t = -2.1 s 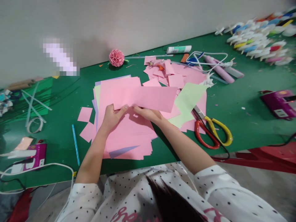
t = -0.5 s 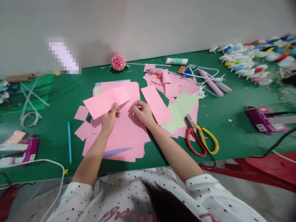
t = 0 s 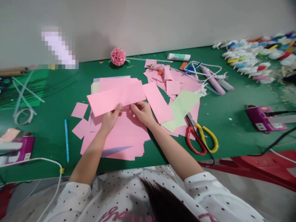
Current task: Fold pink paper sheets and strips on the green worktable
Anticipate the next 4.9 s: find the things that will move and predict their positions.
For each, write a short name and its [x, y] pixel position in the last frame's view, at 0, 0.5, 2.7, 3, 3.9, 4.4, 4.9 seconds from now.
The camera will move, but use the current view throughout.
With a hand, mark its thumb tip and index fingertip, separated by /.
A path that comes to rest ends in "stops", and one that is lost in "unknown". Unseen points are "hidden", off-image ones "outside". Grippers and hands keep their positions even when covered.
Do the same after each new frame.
folded pink paper sheet: [117, 98] [117, 99] [110, 106] [118, 97] [129, 97] [127, 93] [122, 107]
right hand: [130, 104]/[130, 109] [130, 105]/[130, 112] [130, 102]/[131, 109] [135, 98]/[136, 105] [133, 101]/[130, 110] [135, 98]/[128, 108] [129, 110]/[122, 97]

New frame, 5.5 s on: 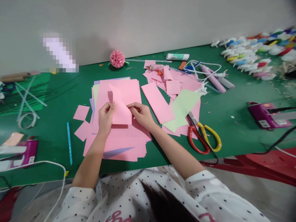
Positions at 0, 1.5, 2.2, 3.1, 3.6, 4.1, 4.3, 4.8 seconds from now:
folded pink paper sheet: [121, 107] [116, 102] [118, 100] [121, 98] [125, 99] [119, 94] [120, 100] [119, 102]
left hand: [116, 102]/[113, 113] [121, 105]/[120, 116] [122, 105]/[123, 115] [115, 103]/[117, 109] [117, 110]/[116, 104] [119, 109]/[114, 103] [124, 113]/[120, 104] [124, 109]/[120, 100]
right hand: [132, 109]/[126, 108] [122, 118]/[122, 104] [126, 111]/[126, 112] [137, 101]/[131, 101] [141, 101]/[136, 98] unknown

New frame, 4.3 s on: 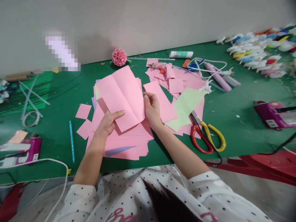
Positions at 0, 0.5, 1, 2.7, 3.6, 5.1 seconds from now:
folded pink paper sheet: [122, 98] [121, 100] [105, 99] [111, 102] [106, 105] [146, 105]
left hand: [126, 112]/[122, 103] [125, 107]/[121, 99] [124, 106]/[121, 103] [126, 107]/[122, 108] [127, 108]/[125, 111] [127, 109]/[126, 112]
right hand: [145, 95]/[143, 94] [140, 98]/[136, 98] [128, 108]/[124, 102] [130, 107]/[132, 108] [127, 109]/[134, 111] unknown

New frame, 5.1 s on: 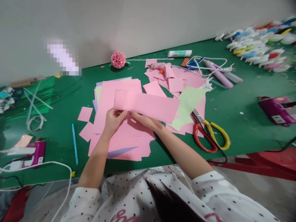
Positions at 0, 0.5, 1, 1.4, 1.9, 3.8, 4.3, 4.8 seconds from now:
folded pink paper sheet: [146, 105] [133, 96] [98, 93] [110, 97] [137, 90] [150, 105] [153, 106] [150, 103]
left hand: [128, 110]/[126, 113] [119, 108]/[118, 111] [101, 101]/[103, 104] [116, 106]/[116, 106] [126, 106]/[126, 107] [129, 107]/[125, 108] [129, 109]/[126, 110] [127, 108]/[126, 108]

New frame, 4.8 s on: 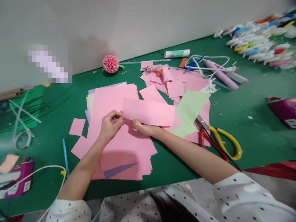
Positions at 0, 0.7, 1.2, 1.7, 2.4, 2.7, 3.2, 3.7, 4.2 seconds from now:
folded pink paper sheet: [149, 112] [145, 106] [142, 110] [138, 106] [130, 110] [120, 110] [116, 116] [109, 117] [108, 120]
left hand: [124, 118]/[122, 119] [119, 114]/[119, 117] [128, 119]/[126, 121] [122, 117]/[119, 122] [127, 118]/[127, 118] [120, 117]/[120, 125] [127, 118]/[128, 121] [125, 118]/[125, 124] [125, 118]/[124, 127]
right hand: [130, 122]/[128, 121] [130, 114]/[135, 122] unknown

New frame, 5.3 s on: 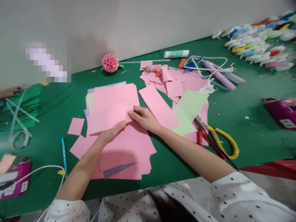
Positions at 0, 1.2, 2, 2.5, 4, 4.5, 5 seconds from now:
folded pink paper sheet: [111, 116] [108, 98] [110, 98] [113, 103] [115, 108] [124, 120] [126, 124]
left hand: [125, 120]/[123, 128] [108, 108]/[110, 102] [116, 114]/[111, 108] [121, 117]/[119, 107] [117, 110]/[110, 98] [122, 114]/[123, 112] [123, 115]/[125, 115]
right hand: [128, 110]/[137, 118] [123, 120]/[131, 121] [130, 109]/[131, 101] [124, 117]/[130, 98] [128, 114]/[127, 115] [128, 113]/[138, 121] [128, 113]/[137, 120]

